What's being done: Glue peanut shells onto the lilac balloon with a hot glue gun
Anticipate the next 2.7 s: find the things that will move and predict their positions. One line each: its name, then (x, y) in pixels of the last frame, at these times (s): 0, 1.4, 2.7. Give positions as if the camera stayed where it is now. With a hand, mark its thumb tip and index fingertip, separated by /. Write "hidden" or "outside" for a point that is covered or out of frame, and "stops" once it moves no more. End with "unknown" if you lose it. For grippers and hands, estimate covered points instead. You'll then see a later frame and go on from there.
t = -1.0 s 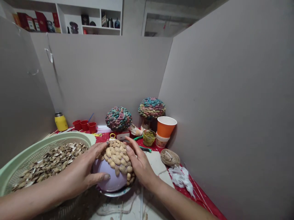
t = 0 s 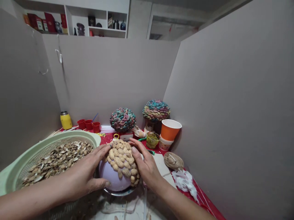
pink hot glue gun: (145, 178) (145, 178) (183, 176)
left hand: (105, 179)/(110, 146) (100, 168)/(109, 146) (99, 168)/(108, 143)
right hand: (133, 148)/(129, 140) (151, 174)/(148, 165) (172, 176)/(167, 175)

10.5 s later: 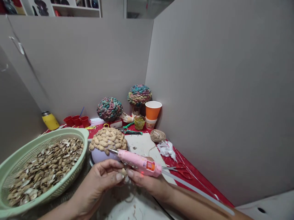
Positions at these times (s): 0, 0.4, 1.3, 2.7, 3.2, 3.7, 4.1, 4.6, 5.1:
pink hot glue gun: (139, 163) (137, 168) hidden (149, 159) (146, 168) (143, 178) (140, 186) stops
peanut shell half: (124, 173) (123, 177) (121, 172) (121, 178) (106, 167) (107, 168) stops
left hand: (126, 176)/(123, 169) (127, 178)/(125, 170) (122, 172)/(117, 170) (121, 181)/(118, 178) (105, 169)/(105, 165) (106, 170)/(106, 166) (106, 170)/(105, 163) (106, 171)/(104, 162) (107, 172)/(102, 163)
right hand: (128, 171)/(135, 179) (124, 177)/(132, 180) unknown

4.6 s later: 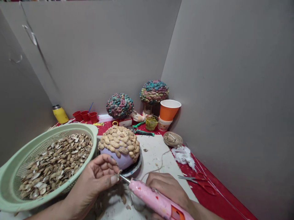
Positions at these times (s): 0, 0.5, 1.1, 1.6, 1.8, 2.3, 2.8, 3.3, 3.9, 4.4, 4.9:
right hand: (153, 218)/(157, 206) (152, 217)/(157, 208) (148, 210)/(156, 206) (150, 211)/(155, 203) (150, 209)/(155, 203) (151, 208)/(156, 203) (151, 210)/(155, 203) (148, 210)/(155, 204) (150, 210)/(156, 205) (147, 209)/(155, 205) (147, 211)/(153, 204)

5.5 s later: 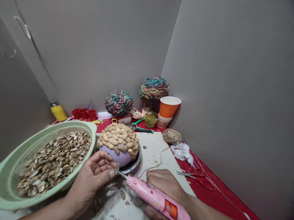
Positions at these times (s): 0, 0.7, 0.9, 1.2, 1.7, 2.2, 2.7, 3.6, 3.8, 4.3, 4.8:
pink hot glue gun: (156, 199) (156, 199) (156, 199) (158, 195) (161, 152) (155, 156) (159, 155) (158, 154) (155, 160) stops
peanut shell half: (117, 168) (117, 168) (117, 167) (116, 167) (111, 172) (109, 147) hidden hidden hidden hidden hidden
left hand: (116, 171)/(109, 162) (117, 171)/(109, 162) (117, 170)/(109, 162) (116, 170)/(110, 162) (108, 175)/(101, 163) (109, 148)/(110, 147) (114, 140)/(118, 146) (113, 137)/(118, 139) (107, 134)/(111, 135) (111, 140)/(118, 141) (114, 140)/(121, 141)
right hand: (137, 207)/(147, 198) (142, 210)/(150, 200) (144, 209)/(152, 201) (145, 202)/(153, 197) (153, 151)/(157, 153) (152, 159)/(153, 152) (152, 151)/(152, 150) (152, 151)/(153, 152) (152, 145)/(151, 148) (125, 125)/(118, 122) (123, 126)/(117, 124)

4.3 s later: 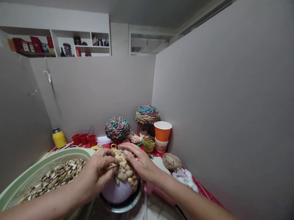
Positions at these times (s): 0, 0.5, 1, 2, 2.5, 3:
left hand: (113, 168)/(119, 169) (115, 168)/(122, 169) (116, 168)/(122, 171) (117, 169)/(119, 154) stops

